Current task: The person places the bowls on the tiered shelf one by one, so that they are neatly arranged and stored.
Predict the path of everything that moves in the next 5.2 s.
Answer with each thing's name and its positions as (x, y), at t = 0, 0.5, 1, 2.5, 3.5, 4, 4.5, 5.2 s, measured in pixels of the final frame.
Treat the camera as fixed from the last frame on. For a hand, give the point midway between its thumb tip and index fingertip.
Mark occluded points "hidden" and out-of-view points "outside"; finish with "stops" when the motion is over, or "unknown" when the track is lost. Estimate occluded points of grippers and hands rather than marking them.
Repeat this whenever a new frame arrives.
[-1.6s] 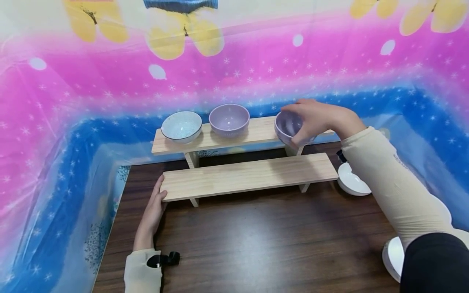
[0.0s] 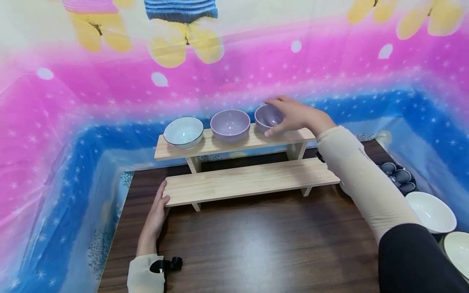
white bowl: (358, 182) (358, 182) (358, 182) (358, 181) (357, 197) (356, 206) (355, 193) (350, 174)
right hand: (260, 120) (296, 129) (323, 154) (339, 179) (339, 194) (337, 201) (336, 190) (332, 172)

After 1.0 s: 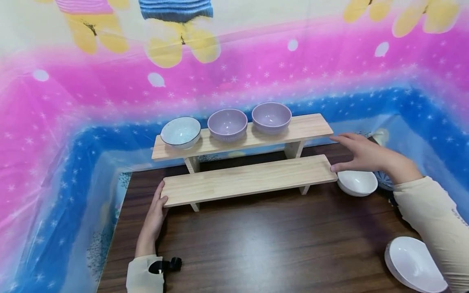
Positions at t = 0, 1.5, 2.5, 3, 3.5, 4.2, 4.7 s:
white bowl: (357, 181) (355, 180) (355, 195) (354, 204) (352, 191) (347, 172) (345, 152)
right hand: (320, 152) (337, 177) (337, 192) (335, 199) (334, 189) (329, 171) (325, 151)

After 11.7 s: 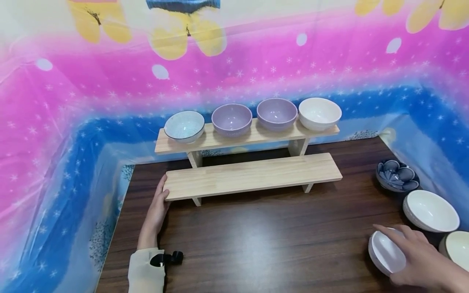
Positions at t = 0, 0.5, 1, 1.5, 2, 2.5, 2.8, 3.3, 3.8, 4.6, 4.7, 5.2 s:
pale lavender bowl: (395, 254) (375, 242) (350, 233) (325, 218) (300, 205) (267, 194) (249, 192) (223, 183) (203, 179) (193, 178) stops
right hand: (368, 245) (350, 238) (328, 229) (306, 216) (283, 203) (252, 196) (236, 194) (212, 185) (193, 183) (180, 183) stops

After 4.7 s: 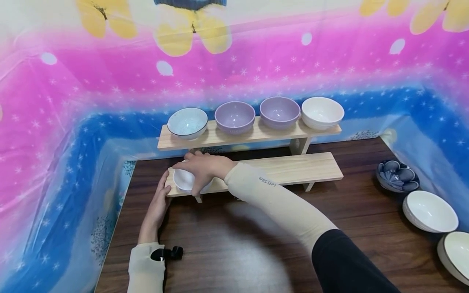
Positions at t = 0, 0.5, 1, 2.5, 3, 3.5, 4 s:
right hand: (180, 180) (181, 180) (183, 183) (352, 179) (394, 187) (406, 192) (400, 196)

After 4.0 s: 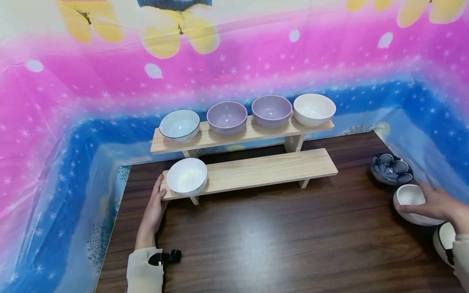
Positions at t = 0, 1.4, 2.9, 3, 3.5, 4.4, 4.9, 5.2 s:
white bowl: (419, 205) (394, 214) (325, 196) (320, 194) (289, 186) (243, 171) (234, 169) (233, 168)
right hand: (395, 189) (371, 203) (307, 193) (302, 192) (276, 184) (233, 175) (226, 175) (223, 172)

